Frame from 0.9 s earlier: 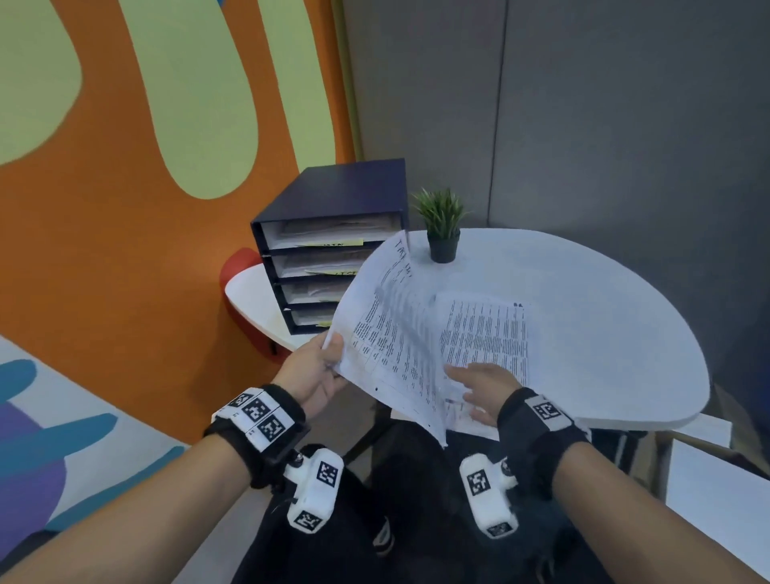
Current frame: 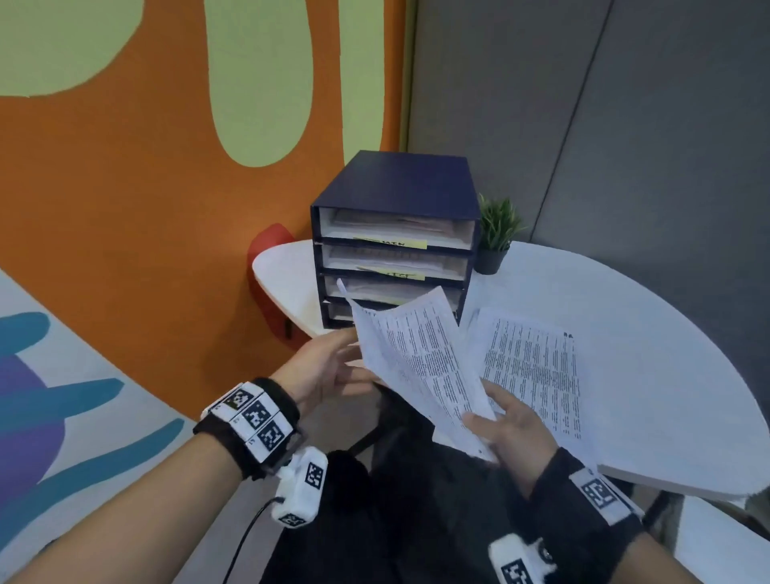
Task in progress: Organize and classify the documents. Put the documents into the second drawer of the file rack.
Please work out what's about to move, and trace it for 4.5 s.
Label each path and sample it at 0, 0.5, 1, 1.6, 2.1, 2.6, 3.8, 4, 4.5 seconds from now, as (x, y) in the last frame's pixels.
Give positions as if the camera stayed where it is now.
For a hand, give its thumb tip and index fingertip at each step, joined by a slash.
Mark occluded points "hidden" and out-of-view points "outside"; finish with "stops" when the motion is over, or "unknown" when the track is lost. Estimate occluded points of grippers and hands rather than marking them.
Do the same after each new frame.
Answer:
printed paper sheet: (421, 361) (400, 300) (380, 257) (393, 260) stops
small bunch of printed papers: (529, 367) (529, 367) (529, 367) (529, 367) (526, 376) (522, 380) (526, 364) (526, 383) (445, 397)
left hand: (366, 323)/(388, 331) (308, 292)/(344, 300) (316, 292)/(349, 300) (354, 322)/(370, 324) (449, 395)/(443, 385) (486, 399)/(475, 403) (485, 364)/(484, 368) (489, 391)/(481, 382) (374, 393)/(380, 396)
right hand: (461, 419)/(461, 385) (455, 349)/(457, 327) (415, 260)/(434, 267) (441, 315)/(438, 302) (592, 428)/(588, 411) (583, 433)/(596, 414) (606, 396)/(612, 390) (594, 418)/(610, 406) (518, 418)/(510, 416)

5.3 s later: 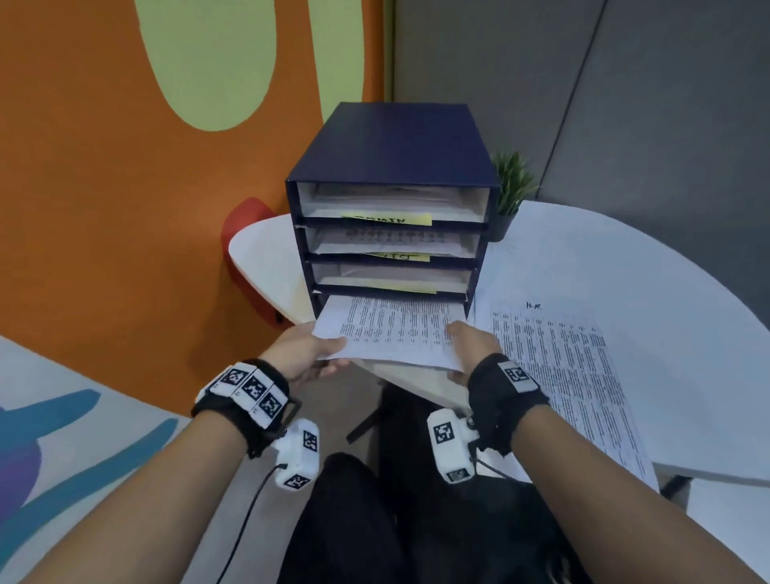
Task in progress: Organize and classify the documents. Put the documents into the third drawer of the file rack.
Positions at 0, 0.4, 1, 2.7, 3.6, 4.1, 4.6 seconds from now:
printed sheet marked HR: (563, 379) (563, 379) (536, 390) (355, 369) (381, 313) hidden hidden
left hand: (346, 342)/(346, 334) (318, 315)/(315, 313) (499, 402)/(483, 423) (288, 381)/(310, 387) (342, 309)/(342, 314) (370, 315)/(364, 302) (391, 317)/(380, 316)
right hand: (448, 332)/(446, 339) (427, 322)/(428, 312) (614, 373)/(606, 361) (409, 391)/(410, 371) (430, 311)/(439, 313) (424, 288)/(419, 281) (433, 321)/(438, 306)

